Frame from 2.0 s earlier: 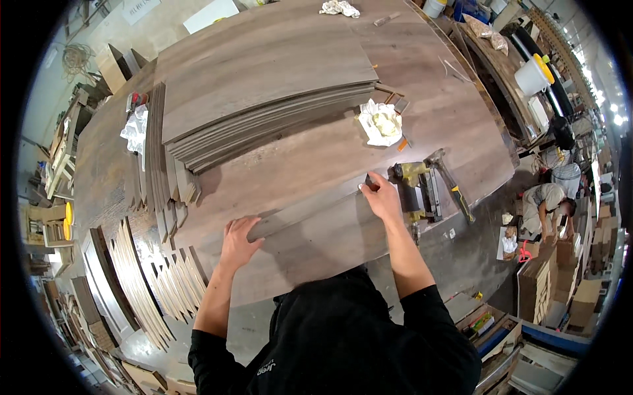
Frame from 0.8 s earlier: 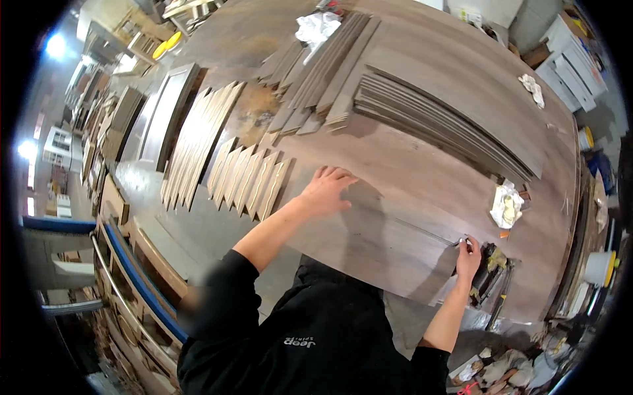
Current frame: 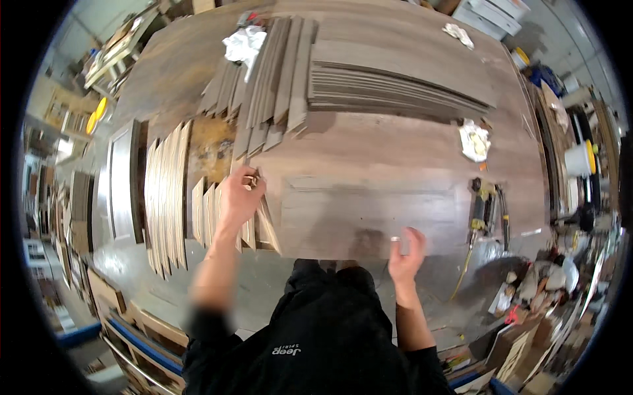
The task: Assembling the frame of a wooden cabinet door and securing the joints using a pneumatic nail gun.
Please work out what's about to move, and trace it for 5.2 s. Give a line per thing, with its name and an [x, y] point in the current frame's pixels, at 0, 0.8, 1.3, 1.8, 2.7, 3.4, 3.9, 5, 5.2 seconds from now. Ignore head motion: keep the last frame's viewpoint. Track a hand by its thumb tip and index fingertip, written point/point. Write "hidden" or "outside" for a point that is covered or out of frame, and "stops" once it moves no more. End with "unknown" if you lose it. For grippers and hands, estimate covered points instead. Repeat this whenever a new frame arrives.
short mitered frame strip: [267, 219] [451, 245] [444, 201] [447, 208] [449, 220] [439, 227] stops
long mitered frame strip: [181, 193] [181, 193] [181, 193] [181, 193] [181, 193] [181, 193] [180, 198] [336, 258] [363, 261]
left hand: [266, 181]/[259, 176] [405, 230]/[400, 236] [417, 197]/[423, 178] [418, 198]/[423, 181] [341, 210]/[327, 184] [248, 247]/[238, 235] [192, 264]/[198, 257] [296, 254]/[312, 233] [310, 264]/[317, 243]
right hand: [394, 238]/[403, 226] [439, 254]/[450, 230] [435, 210]/[447, 203] [438, 203]/[447, 197] [450, 209]/[458, 201] [444, 210]/[453, 199] [299, 233]/[301, 215] [382, 280]/[393, 261] [419, 278]/[428, 275]

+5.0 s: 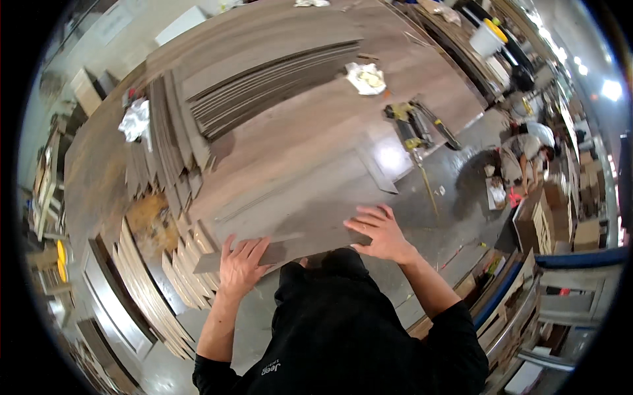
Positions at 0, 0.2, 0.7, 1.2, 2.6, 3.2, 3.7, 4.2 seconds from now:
short mitered frame strip: [376, 170] [376, 170] [376, 170] [376, 170] [379, 155] stops
long mitered frame strip: [297, 247] [326, 235] [334, 229] [334, 228] [310, 241] stops
short mitered frame strip: [206, 242] [206, 242] [206, 242] [206, 242] [206, 242] [210, 247] [205, 258] [212, 260]
left hand: [268, 266]/[266, 240] [287, 268]/[279, 246] [302, 265]/[293, 246] [299, 260]/[291, 240] [255, 236]/[238, 231] [220, 236]/[195, 225] [218, 254]/[193, 248] [242, 291]/[233, 290]
right hand: [355, 242]/[350, 219] [390, 220]/[397, 212] [382, 202]/[380, 208] [381, 199]/[381, 206] [382, 166]/[386, 146] [362, 168]/[365, 150] [258, 244]/[250, 226] [216, 227]/[204, 224]

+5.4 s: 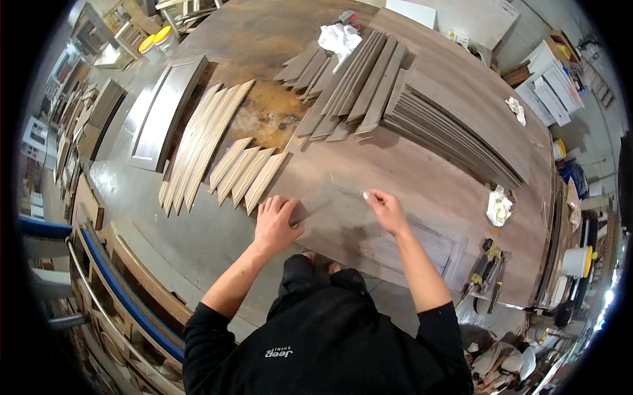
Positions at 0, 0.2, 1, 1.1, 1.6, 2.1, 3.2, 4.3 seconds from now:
grey wooden cabinet door panel: [376, 237] [376, 237] [376, 237] [376, 237] [385, 236] [380, 244] [422, 293] [430, 280]
short mitered frame strip: [454, 263] [454, 263] [454, 263] [454, 263] [454, 264] [436, 267] [438, 281] [443, 280]
long mitered frame strip: [361, 260] [361, 260] [361, 260] [361, 260] [371, 266] [356, 266] [388, 288] [385, 286]
short mitered frame strip: [315, 200] [314, 197] [321, 201] [321, 201] [314, 208] [292, 202] [361, 265] hidden
left hand: [301, 223]/[299, 203] [314, 217]/[303, 201] [323, 217]/[313, 203] [324, 217]/[313, 202] [314, 211]/[309, 204] [279, 198]/[276, 191] [414, 276]/[423, 277] [400, 291]/[420, 285]
right hand: [361, 197]/[359, 198] [346, 190]/[347, 174] [343, 192]/[340, 175] [344, 192]/[342, 174] [443, 262]/[460, 256] [423, 266]/[440, 258] [397, 282]/[408, 294] [479, 263]/[494, 262]

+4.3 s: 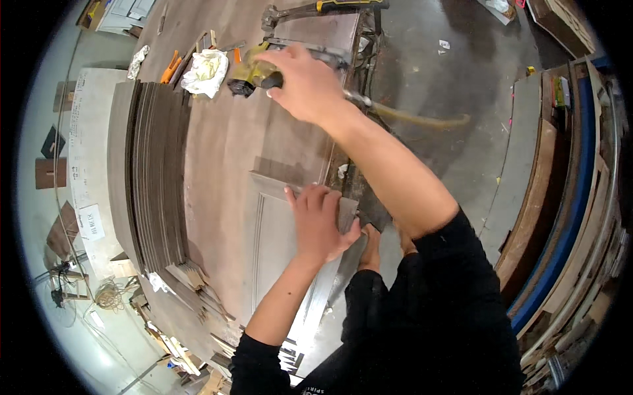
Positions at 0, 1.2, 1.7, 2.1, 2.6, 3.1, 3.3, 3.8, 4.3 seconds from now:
grey wooden cabinet door panel: [282, 262] [315, 272] [313, 269] [306, 271] [297, 241] [293, 268] [294, 268] [301, 226] [288, 235]
short mitered frame strip: [302, 195] [349, 197] [349, 196] [341, 198] [298, 194] [283, 213] [284, 211] [390, 221] [367, 231]
long mitered frame strip: [321, 286] [342, 277] [340, 277] [336, 279] [336, 256] [326, 280] [326, 281] [317, 268] [294, 281]
short mitered frame strip: hidden [320, 335] [317, 332] [311, 340] [282, 316] [277, 335] [279, 333] [231, 254] [196, 255]
yellow pneumatic nail gun: [282, 71] [381, 240] [386, 238] [412, 231] [328, 119] [294, 92] stops
left hand: [353, 221]/[339, 193] [332, 219]/[326, 193] [334, 218]/[328, 192] [341, 218]/[330, 191] [278, 309]/[258, 308] [278, 326]/[269, 330] [270, 318]/[268, 317] [227, 238]/[219, 240] [267, 212]/[249, 195]
right hand: [279, 89]/[271, 55] [379, 261]/[375, 218] [378, 261]/[393, 215] [411, 251]/[410, 205] [344, 139]/[311, 87] [298, 180]/[286, 150] [322, 184]/[311, 152] [408, 189]/[412, 165] [367, 210]/[372, 179]

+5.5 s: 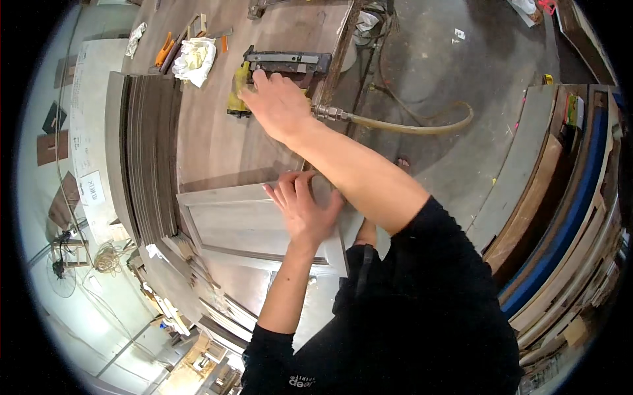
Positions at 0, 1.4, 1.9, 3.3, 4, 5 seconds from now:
grey wooden cabinet door panel: [257, 225] [264, 223] [265, 223] [292, 222] [288, 239] [265, 228]
short mitered frame strip: [331, 232] [330, 232] [331, 232] [370, 275] [281, 313] hidden
long mitered frame strip: [257, 261] [272, 257] [273, 256] [281, 247] [252, 233] [223, 204]
short mitered frame strip: [188, 222] [210, 214] [210, 213] [206, 185] [292, 155] [278, 156]
yellow pneumatic nail gun: [272, 87] [378, 190] [379, 190] [258, 75] stops
left hand: [336, 192]/[312, 170] [321, 197]/[304, 174] [321, 197]/[304, 175] [323, 284]/[313, 272] [285, 310]/[279, 302] [306, 171]/[305, 158]
right hand: [262, 110]/[251, 92] [387, 206]/[360, 167] [386, 208]/[362, 166] [363, 224]/[352, 208] [330, 205]/[332, 201] [311, 201]/[332, 178]

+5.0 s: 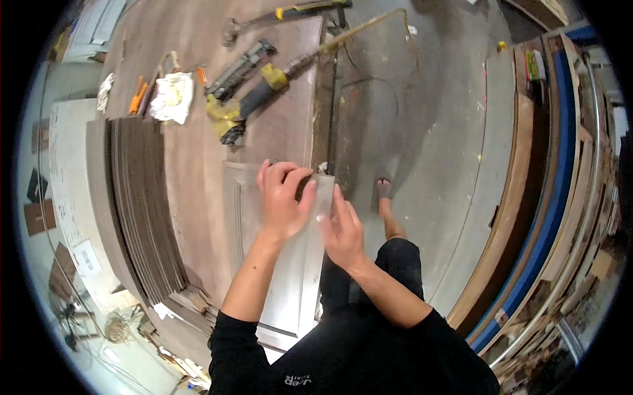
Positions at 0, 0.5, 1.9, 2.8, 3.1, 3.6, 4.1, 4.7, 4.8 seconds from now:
long mitered frame strip: [231, 237] [237, 226] [230, 225] [234, 249] [240, 232] [250, 221] [248, 221] [244, 230] [244, 230]
yellow pneumatic nail gun: [242, 99] [242, 99] [242, 99] [382, 139] [389, 206] [369, 213] stops
left hand: [311, 184]/[307, 170] [307, 186]/[304, 174] [315, 192]/[307, 175] [329, 198]/[309, 173] [320, 198]/[303, 173] stops
right hand: [321, 214]/[336, 185] [316, 219]/[331, 188] [338, 199]/[345, 169] [366, 176]/[375, 95] [395, 228]/[376, 183] [371, 235]/[355, 191] [367, 235]/[358, 191] [373, 238]/[355, 198] [371, 237]/[355, 196]

